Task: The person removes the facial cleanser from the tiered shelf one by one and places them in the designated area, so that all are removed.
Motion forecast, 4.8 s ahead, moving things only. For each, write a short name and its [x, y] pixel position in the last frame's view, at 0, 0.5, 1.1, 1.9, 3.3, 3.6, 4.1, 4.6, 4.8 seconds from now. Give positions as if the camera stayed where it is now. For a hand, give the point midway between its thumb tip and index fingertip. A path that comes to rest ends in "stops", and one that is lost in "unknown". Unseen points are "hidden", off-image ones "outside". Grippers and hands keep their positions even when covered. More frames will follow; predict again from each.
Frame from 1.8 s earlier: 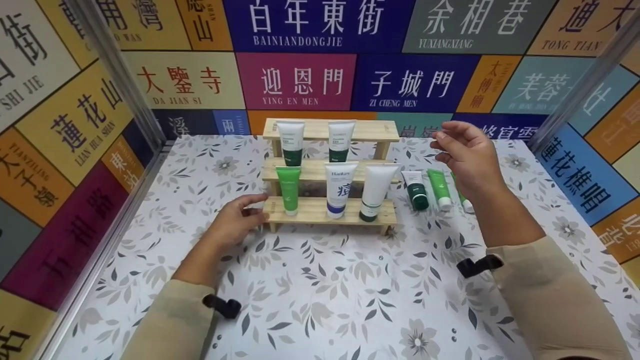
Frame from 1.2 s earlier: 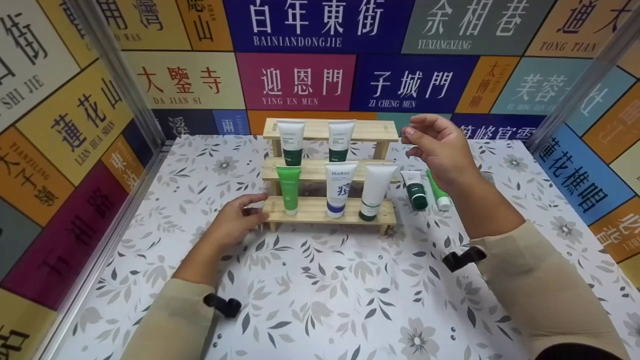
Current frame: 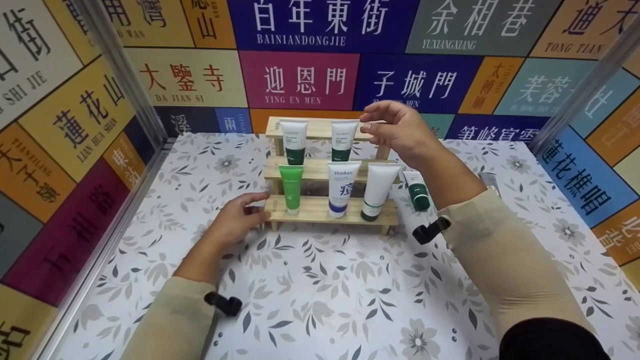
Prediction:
white and dark green cleanser tube: [343, 141] [343, 141] [353, 140] [409, 143] [426, 202] [425, 207] [421, 221] [419, 229] [418, 231]
right hand: [369, 117] [362, 123] [376, 124] [434, 122] [446, 174] [442, 177] [432, 190] [427, 197] [427, 199]

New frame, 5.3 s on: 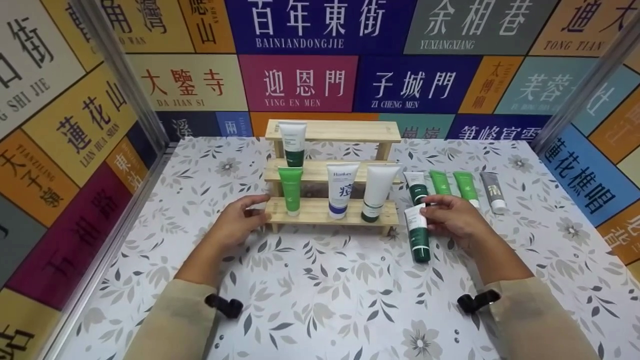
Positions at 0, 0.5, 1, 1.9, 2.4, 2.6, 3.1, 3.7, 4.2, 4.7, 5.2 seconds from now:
right hand: [426, 201] [425, 202] [430, 203] [434, 206] [437, 198] [437, 191] [428, 172] [407, 132] [362, 113] [321, 113] [308, 120]

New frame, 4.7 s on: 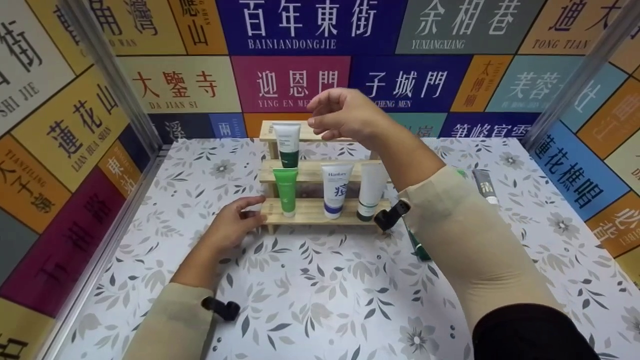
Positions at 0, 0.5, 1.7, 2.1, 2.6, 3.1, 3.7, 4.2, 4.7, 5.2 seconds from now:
white and dark green cleanser tube: [287, 145] [288, 146] [339, 133] [388, 135] [421, 163] [439, 178] [451, 194] [452, 213] [447, 225] [444, 231]
right hand: [315, 114] [302, 121] [358, 108] [409, 112] [445, 135] [458, 148] [471, 165] [467, 180] [457, 190] [450, 197]

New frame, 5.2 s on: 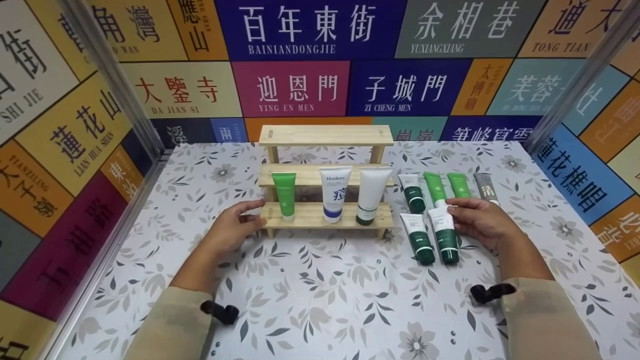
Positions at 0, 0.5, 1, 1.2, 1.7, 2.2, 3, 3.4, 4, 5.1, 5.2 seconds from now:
right hand: [451, 201] [450, 204] [449, 207] [450, 208] [453, 209] [451, 191] [422, 175] [409, 168] [396, 165] [398, 170] [403, 170]

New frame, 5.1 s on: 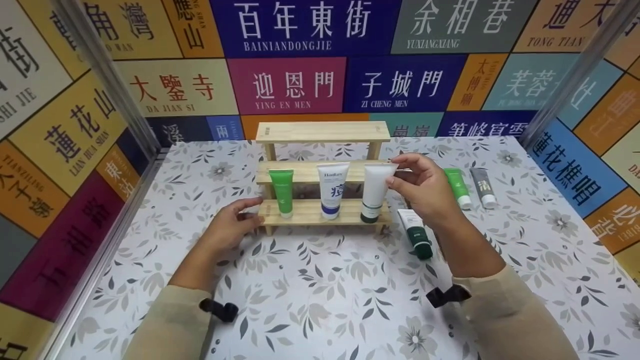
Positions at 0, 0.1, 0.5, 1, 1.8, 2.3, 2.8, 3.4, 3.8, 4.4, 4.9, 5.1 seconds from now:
large white tube with dark green cap: [375, 193] [380, 193] [403, 193] [443, 195] [475, 208] [475, 220] [470, 231] stops
right hand: [395, 166] [400, 166] [425, 164] [468, 168] [492, 173] [481, 182] [474, 195] [473, 200] [477, 202] [485, 199] [476, 188] [463, 180]

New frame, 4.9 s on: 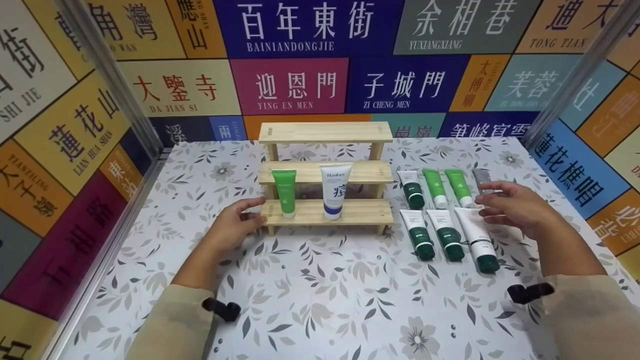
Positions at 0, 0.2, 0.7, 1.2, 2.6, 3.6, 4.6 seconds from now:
white and blue cleanser tube: [335, 191] [335, 191] [335, 191] [335, 191] [334, 191] [356, 191] [438, 200]
right hand: [479, 188] [466, 180] [420, 168] [388, 163] [347, 170] [371, 169] [455, 169]

